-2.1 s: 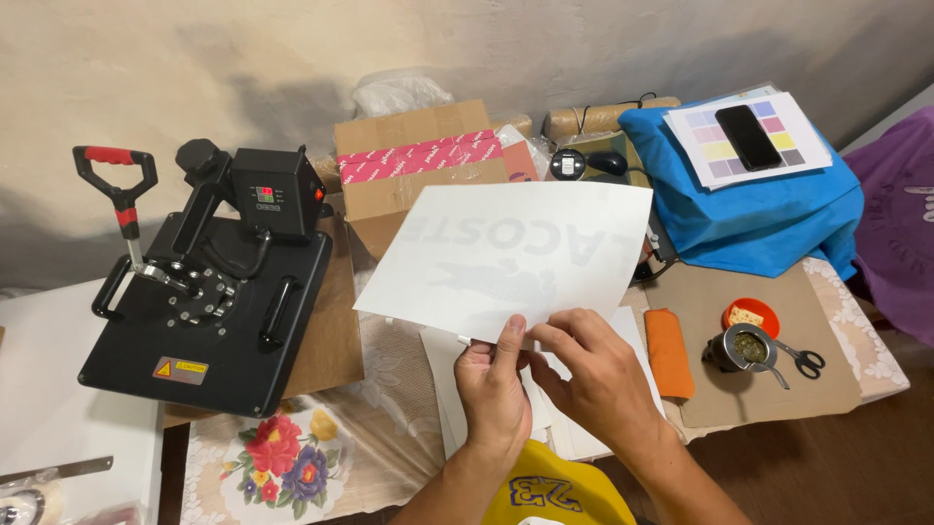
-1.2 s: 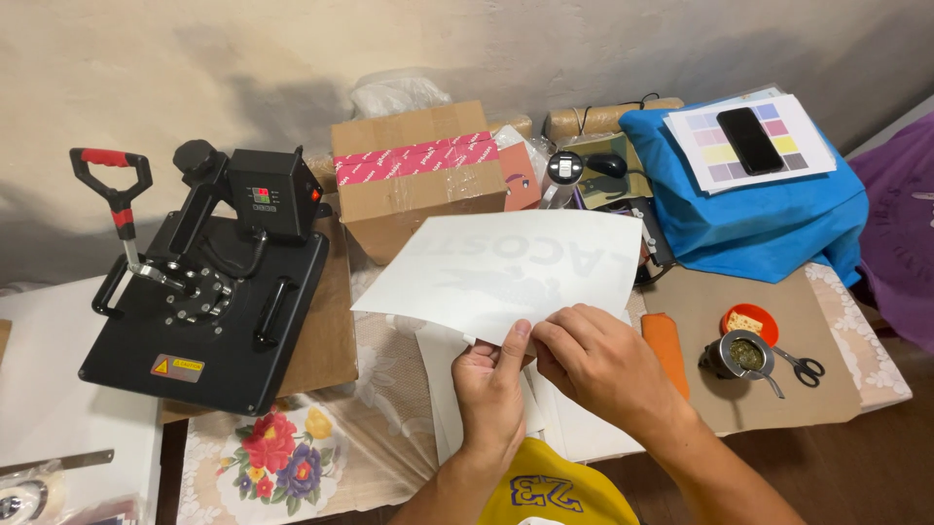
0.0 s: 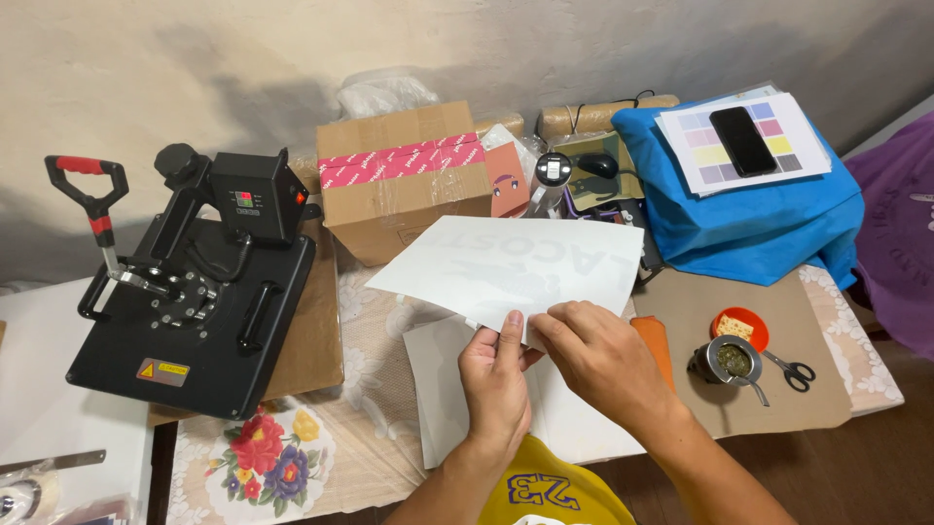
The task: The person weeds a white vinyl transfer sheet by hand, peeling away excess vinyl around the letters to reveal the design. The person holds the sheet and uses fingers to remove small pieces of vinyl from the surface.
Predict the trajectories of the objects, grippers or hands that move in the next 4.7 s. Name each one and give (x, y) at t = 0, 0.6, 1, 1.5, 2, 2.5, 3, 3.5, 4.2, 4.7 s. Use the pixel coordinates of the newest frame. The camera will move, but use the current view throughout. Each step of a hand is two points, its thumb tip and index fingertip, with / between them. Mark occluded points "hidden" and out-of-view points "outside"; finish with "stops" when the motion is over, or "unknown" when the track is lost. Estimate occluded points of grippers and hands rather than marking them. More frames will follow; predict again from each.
white Lacoste transfer sheet: (522, 273) (530, 277) (532, 279) (531, 280) (550, 278) (554, 276) (551, 277) (547, 276) (541, 282) (525, 283)
small white tape piece: hidden hidden hidden hidden hidden hidden hidden hidden (612, 377) (578, 357)
left hand: (512, 316)/(505, 359) (522, 318)/(513, 355) (522, 315)/(509, 357) (535, 317)/(520, 352) (536, 313)/(517, 350) (539, 315)/(522, 346) (538, 314)/(529, 339) (535, 312)/(534, 335) (527, 315)/(525, 299) (534, 372)/(536, 319)
right hand: (549, 325)/(538, 323) (539, 331)/(546, 350) (541, 352)/(547, 335) (564, 338)/(547, 334) (557, 348)/(550, 344) (566, 358)/(554, 354) (564, 366)/(552, 356) (558, 368)/(547, 358) (633, 360)/(666, 348) (579, 346)/(586, 312)

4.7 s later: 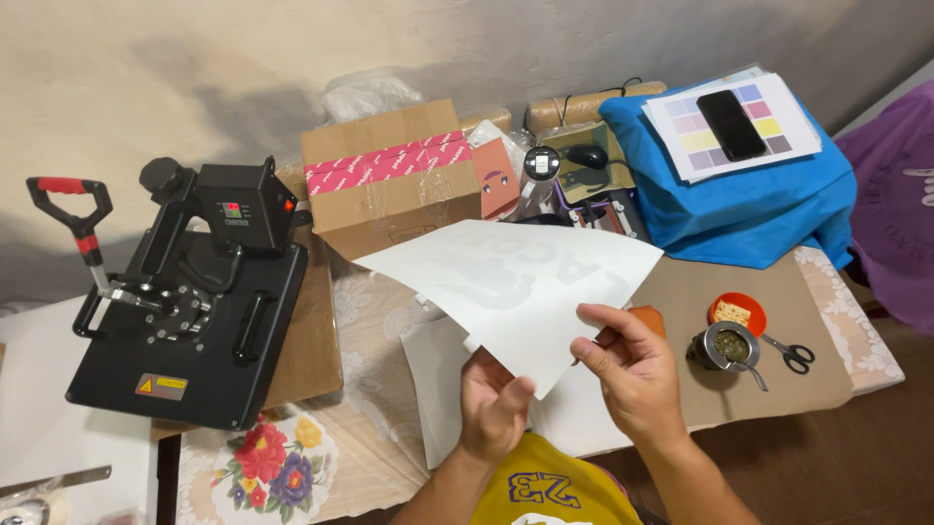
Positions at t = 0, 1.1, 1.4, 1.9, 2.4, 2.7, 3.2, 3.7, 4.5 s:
white Lacoste transfer sheet: (518, 286) (537, 311) (541, 323) (535, 312) (532, 309) (525, 311) (523, 311) (512, 305) (516, 301)
small white tape piece: (575, 360) hidden hidden hidden hidden hidden hidden (558, 378) hidden
left hand: (530, 379)/(531, 323) (548, 361)/(543, 344) (547, 360)/(540, 338) (545, 360)/(534, 347) (540, 357)/(529, 353) (541, 355)/(530, 348) (539, 355)/(528, 348) (529, 351)/(515, 338) (536, 362)/(523, 341)
right hand: (576, 347)/(582, 311) (561, 379)/(569, 378) (566, 365)/(575, 379) (565, 364)/(571, 372) (567, 350)/(573, 370) (577, 352)/(582, 379) (567, 347)/(575, 370) (567, 367)/(570, 376) (564, 372)/(578, 377)

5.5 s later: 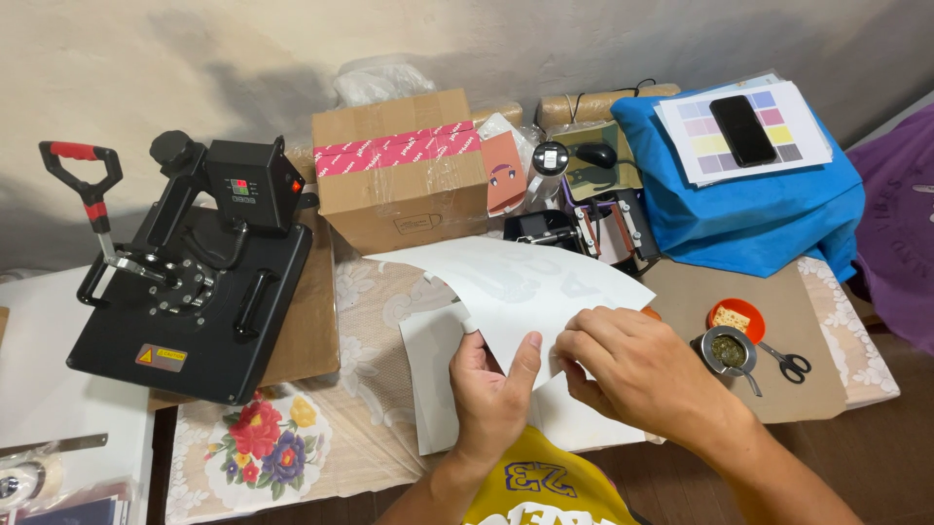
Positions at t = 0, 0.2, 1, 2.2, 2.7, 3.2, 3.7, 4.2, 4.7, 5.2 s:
white Lacoste transfer sheet: (525, 289) (516, 284) (511, 302) (507, 302) (500, 300) (477, 305) (471, 291) (391, 313) (381, 326) (390, 326)
small white tape piece: (556, 357) hidden hidden (549, 389) (551, 376) (547, 377) (567, 340) (548, 329) (541, 271) (537, 272)
left hand: (535, 336)/(522, 322) (536, 337)/(522, 316) (511, 331)/(497, 320) (488, 330)/(476, 307) (480, 325)/(468, 299) (466, 327)/(451, 299) (450, 333)/(439, 297) (380, 346)/(362, 316) (371, 360)/(355, 336) (382, 358)/(365, 334)
right hand: (574, 352)/(571, 353) (562, 357)/(561, 359) (550, 364)/(548, 369) (553, 401)/(560, 393) (549, 393)/(566, 384) (539, 382)/(554, 379) (586, 336)/(575, 343) (539, 329)/(543, 327) (540, 269)/(547, 275) (548, 272)/(563, 276)

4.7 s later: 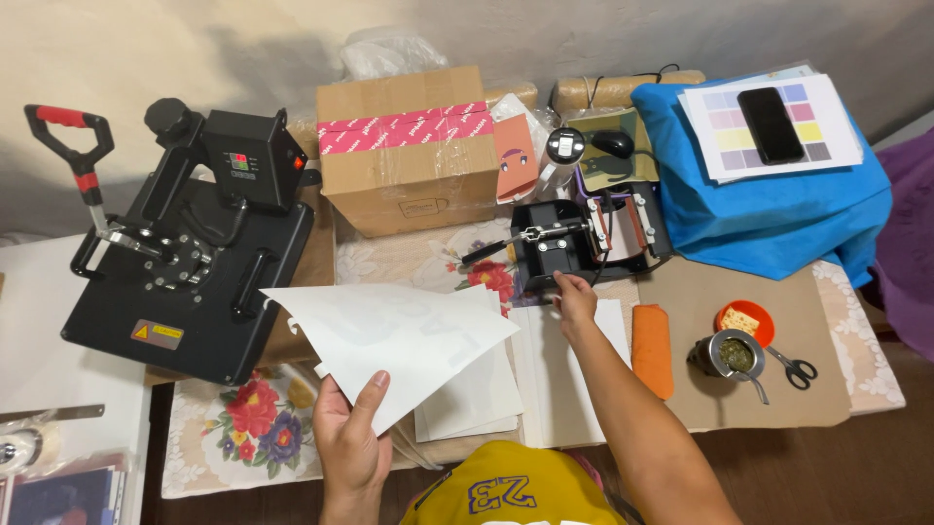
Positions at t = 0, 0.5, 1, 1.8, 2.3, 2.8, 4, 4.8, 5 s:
white Lacoste transfer sheet: (391, 338) (401, 338) (461, 320) (471, 298) (500, 310) (497, 312) (495, 314) (497, 313) (489, 311)
left hand: (380, 376)/(363, 347) (392, 374)/(374, 344) (410, 377)/(421, 340) (504, 359)/(494, 323) (537, 374)/(511, 329) (539, 365)/(502, 336) (528, 357)/(492, 324) (523, 354)/(506, 325) (519, 353)/(496, 321)
right hand: (555, 271)/(561, 277) (563, 276)/(579, 281) (555, 336)/(540, 293) (600, 371)/(631, 337) (553, 387)/(566, 402) (554, 367)/(566, 392) (560, 360)/(565, 381) (547, 371)/(571, 404) (563, 366)/(579, 401)

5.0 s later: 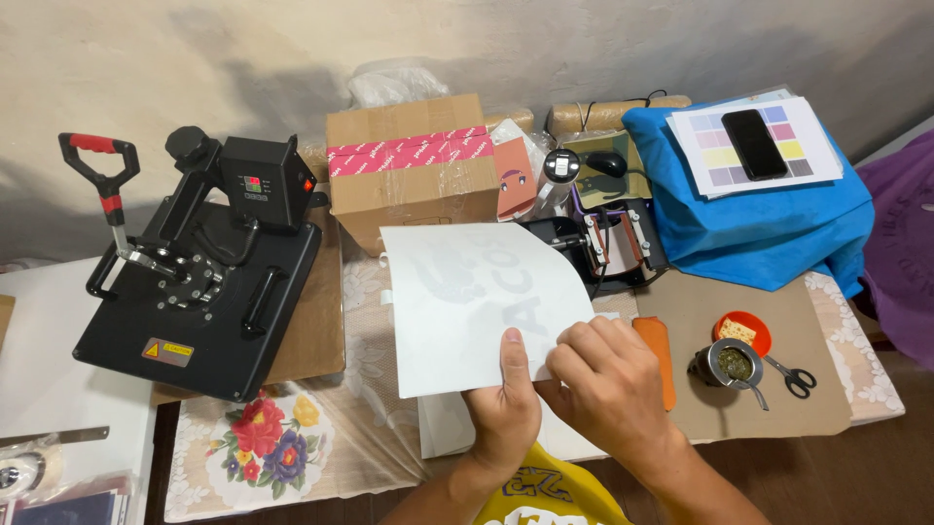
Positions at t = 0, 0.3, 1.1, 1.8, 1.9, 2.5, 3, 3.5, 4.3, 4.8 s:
white Lacoste transfer sheet: (485, 300) (485, 299) (491, 297) (490, 298) (490, 299) (491, 299) (487, 299) (494, 307) (508, 318) (498, 317)
right hand: (552, 346)/(567, 376) (549, 384)/(550, 374) (534, 373)/(555, 372) (539, 374)/(548, 374) (538, 373)/(548, 375) (536, 371)/(552, 372) (540, 373)/(540, 375) (538, 378)/(556, 383) (560, 414)/(557, 408) (547, 438)/(554, 431)

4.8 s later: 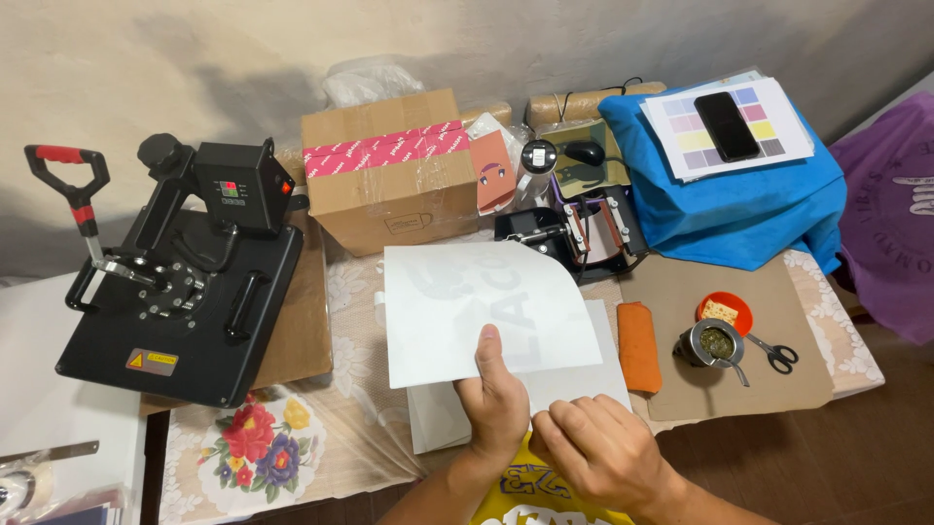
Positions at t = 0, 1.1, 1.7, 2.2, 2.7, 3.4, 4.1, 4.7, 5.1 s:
white Lacoste transfer sheet: (486, 309) (409, 330) (376, 342) (400, 312) (502, 270) (544, 263) (520, 279) (487, 286) (505, 282)
small white tape piece: hidden (563, 301) (538, 280) (535, 274) hidden hidden hidden hidden hidden
left hand: (486, 330)/(468, 309) (422, 353)/(402, 338) (385, 367)/(354, 354) (408, 353)/(379, 323) (432, 326)/(431, 303) (496, 408)/(503, 339) (477, 348)/(501, 304) (473, 327)/(494, 301) (483, 330)/(499, 341)
right hand: (537, 425)/(544, 418) (567, 300)/(568, 300) (537, 278)/(540, 279) (534, 290)/(521, 296) (548, 318)/(555, 280) (590, 293)/(612, 256) (600, 311)/(609, 292) (530, 416)/(548, 419) (511, 337)/(505, 340)

